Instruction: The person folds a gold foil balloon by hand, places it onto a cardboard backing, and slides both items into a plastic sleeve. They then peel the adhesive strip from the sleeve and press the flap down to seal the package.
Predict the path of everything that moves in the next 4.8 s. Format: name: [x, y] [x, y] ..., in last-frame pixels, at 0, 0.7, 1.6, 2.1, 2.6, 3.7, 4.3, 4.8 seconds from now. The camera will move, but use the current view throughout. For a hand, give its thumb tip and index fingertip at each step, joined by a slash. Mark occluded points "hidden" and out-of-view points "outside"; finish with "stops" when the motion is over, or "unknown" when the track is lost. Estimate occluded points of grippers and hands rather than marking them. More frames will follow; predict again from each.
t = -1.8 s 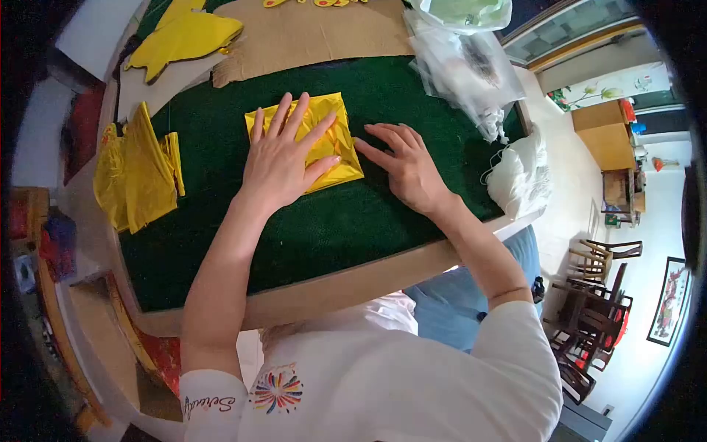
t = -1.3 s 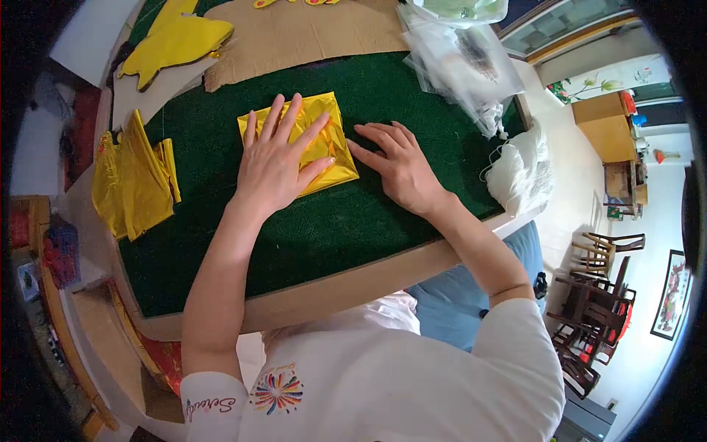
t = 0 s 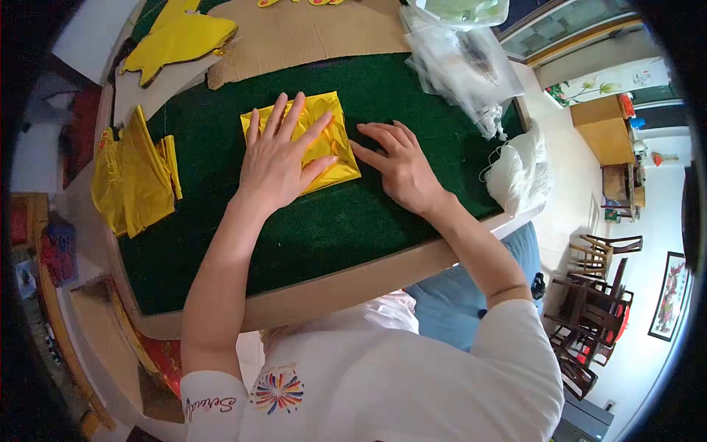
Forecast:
right hand: [384, 163]/[352, 141] [377, 163]/[350, 146] [364, 117]/[355, 106] [344, 96]/[348, 85] [341, 100]/[346, 88] [385, 166]/[354, 147] stops

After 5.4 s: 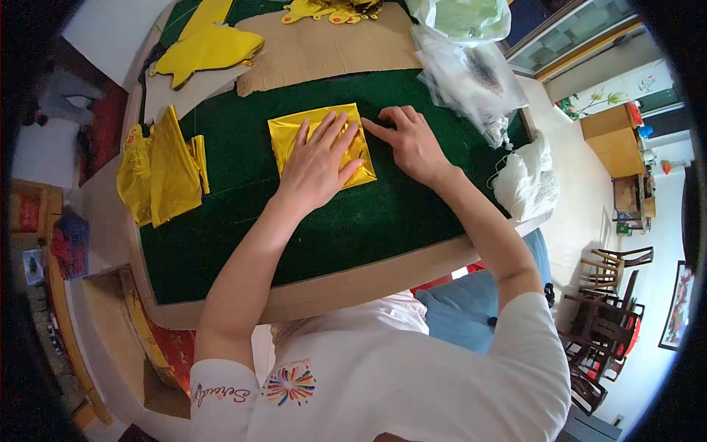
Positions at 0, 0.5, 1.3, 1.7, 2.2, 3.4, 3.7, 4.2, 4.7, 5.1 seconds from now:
left hand: [358, 160]/[353, 125] [358, 160]/[352, 121] [358, 160]/[352, 121] [359, 158]/[355, 120] [359, 157]/[354, 121] [357, 158]/[354, 123] [358, 157]/[349, 118] [352, 153]/[344, 118] [253, 128]/[253, 124] [261, 146]/[265, 141]
right hand: [393, 140]/[366, 120] [393, 148]/[365, 131] [394, 140]/[366, 118] [391, 141]/[362, 123] [395, 148]/[365, 132] [401, 170]/[366, 153] [386, 140]/[360, 117] [358, 130]/[352, 106] [360, 115]/[352, 91] [322, 130]/[315, 103]

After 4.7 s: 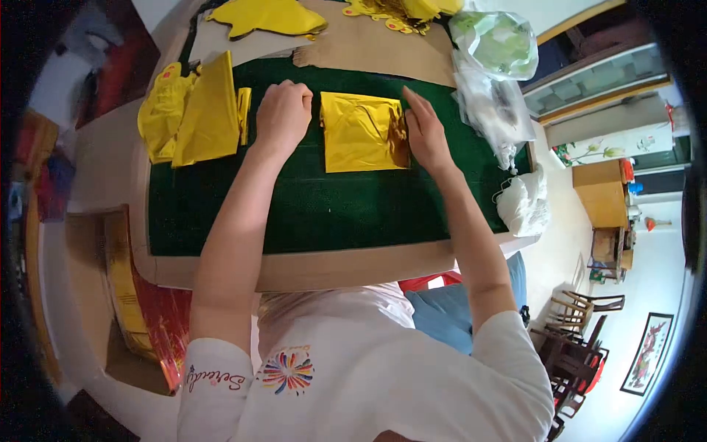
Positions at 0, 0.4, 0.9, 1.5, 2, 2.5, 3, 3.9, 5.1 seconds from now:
left hand: [306, 97]/[305, 93] [309, 114]/[314, 112] [318, 128]/[319, 125] [324, 93]/[318, 94] [322, 103]/[312, 88] [323, 104]/[314, 93] [325, 103]/[320, 93] unknown
right hand: [405, 113]/[402, 91] [369, 116]/[367, 92] [370, 117]/[365, 94] unknown

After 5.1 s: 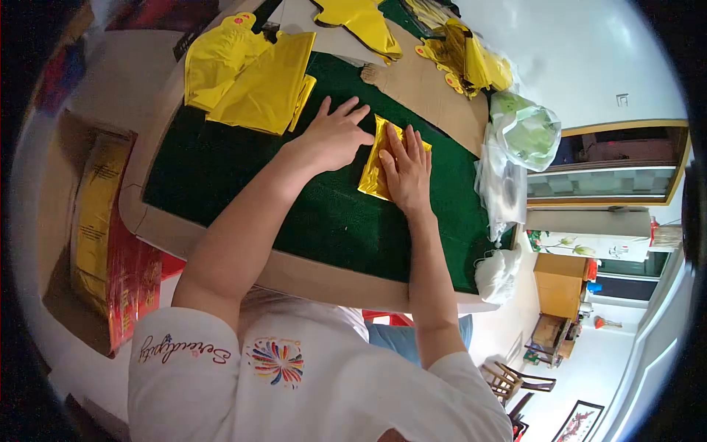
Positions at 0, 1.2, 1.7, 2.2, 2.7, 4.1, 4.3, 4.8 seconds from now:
left hand: [347, 145]/[365, 143] [380, 149]/[378, 126] [377, 163]/[372, 117] [380, 144]/[385, 115] [386, 156]/[388, 126] [396, 164]/[388, 120] unknown
right hand: [383, 153]/[391, 125] [381, 154]/[388, 127] [392, 152]/[396, 126] [389, 152]/[396, 127] [399, 152]/[410, 128] [438, 163]/[445, 145] [441, 159]/[449, 142] [362, 66]/[360, 52]

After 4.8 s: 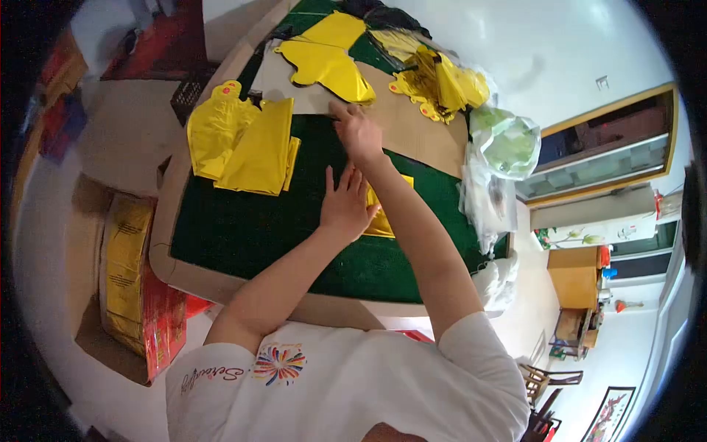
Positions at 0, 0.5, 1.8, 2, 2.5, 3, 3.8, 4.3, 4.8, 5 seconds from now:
gray cardboard backing card: [303, 91] [333, 91] [425, 166] [429, 174] [422, 286] [380, 256] [452, 216] [455, 205] [448, 204] [453, 196]
right hand: [338, 119]/[335, 106] [361, 99]/[359, 94] [438, 199]/[451, 204] [455, 200]/[457, 203] [466, 280]/[467, 276] [423, 257]/[428, 247] [485, 240]/[495, 229] [479, 233]/[488, 222] [471, 232]/[478, 225] [476, 228]/[488, 221]

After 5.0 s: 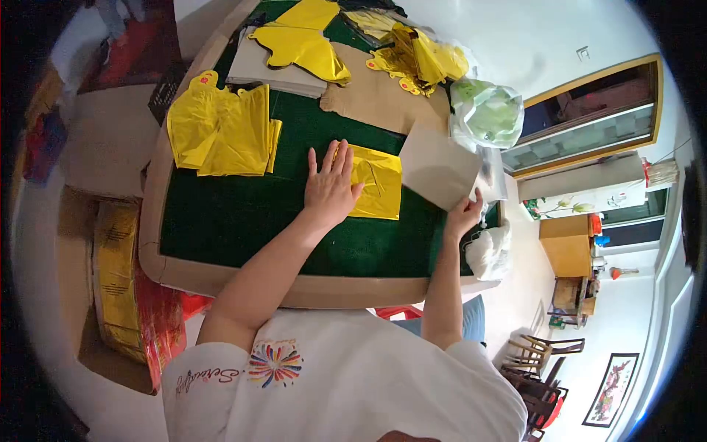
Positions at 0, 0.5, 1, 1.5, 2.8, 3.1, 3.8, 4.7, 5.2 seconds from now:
gray cardboard backing card: [440, 166] [389, 140] [371, 179] [368, 190] stops
right hand: [466, 198]/[477, 190] [420, 175]/[429, 159] [410, 207]/[413, 188] [423, 202]/[429, 187] [373, 187]/[374, 164] [365, 186]/[366, 162] [359, 188]/[360, 164] stops

